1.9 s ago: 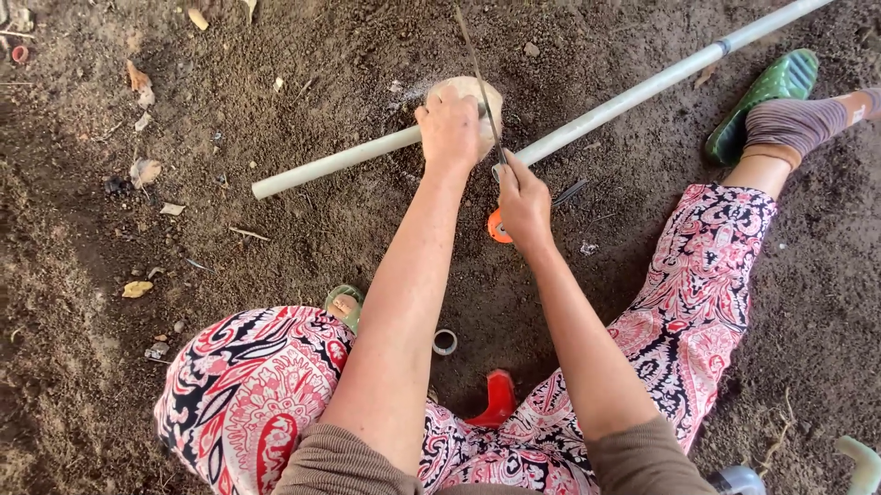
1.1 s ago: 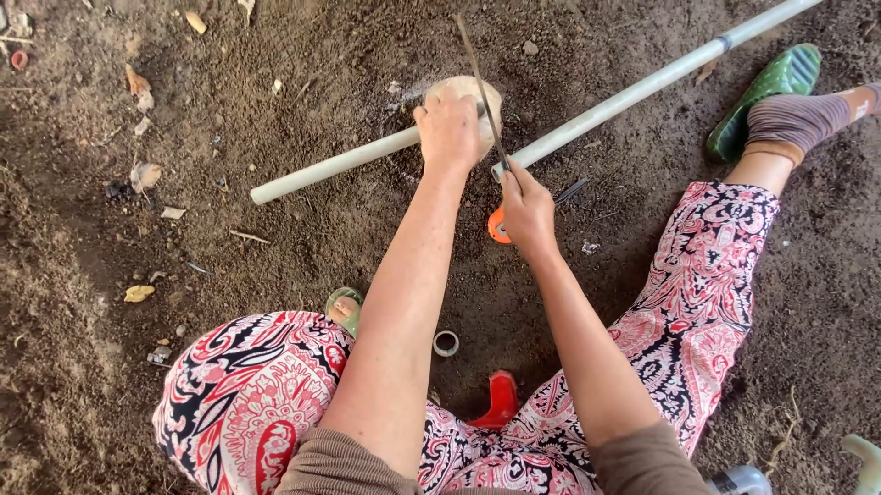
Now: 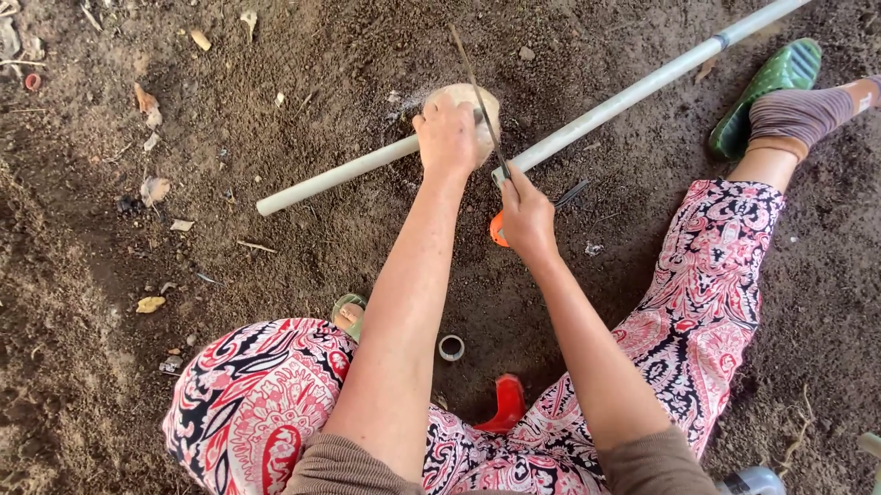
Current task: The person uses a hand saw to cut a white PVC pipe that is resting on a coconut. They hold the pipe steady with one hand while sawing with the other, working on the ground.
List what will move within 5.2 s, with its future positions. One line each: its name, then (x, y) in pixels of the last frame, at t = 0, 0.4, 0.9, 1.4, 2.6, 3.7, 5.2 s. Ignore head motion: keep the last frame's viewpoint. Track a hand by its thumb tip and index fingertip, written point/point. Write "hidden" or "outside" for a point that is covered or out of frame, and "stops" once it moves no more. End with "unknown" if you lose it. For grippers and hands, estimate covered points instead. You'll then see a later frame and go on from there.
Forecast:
thin metal saw blade: (480, 104) (479, 97) (480, 98) (483, 104) (491, 126) (481, 93) (484, 92)
right hand: (508, 184)/(508, 164) (505, 174)/(507, 157) (503, 179)/(507, 159) (508, 183)/(511, 167) (512, 206)/(517, 188) (504, 175)/(500, 163) (505, 169)/(500, 160)

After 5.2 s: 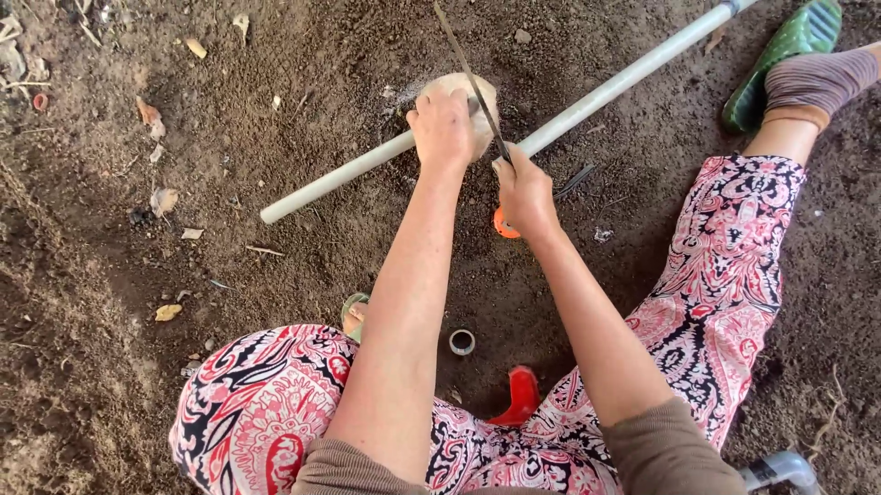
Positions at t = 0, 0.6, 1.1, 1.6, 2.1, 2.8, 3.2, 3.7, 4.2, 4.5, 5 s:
thin metal saw blade: (474, 83) (474, 87) (467, 69) (527, 119) (497, 144) (472, 86) (483, 115) (458, 60) (485, 114) (475, 92) (468, 75)
right hand: (500, 162)/(495, 153) (503, 168)/(504, 151) (496, 153)/(500, 136) (551, 219)/(550, 192) (533, 222)/(529, 200) (508, 166)/(505, 148) (515, 198)/(514, 177) (492, 135)/(492, 118) (517, 196)/(516, 177) (508, 175)/(503, 158) (500, 160)/(501, 141)

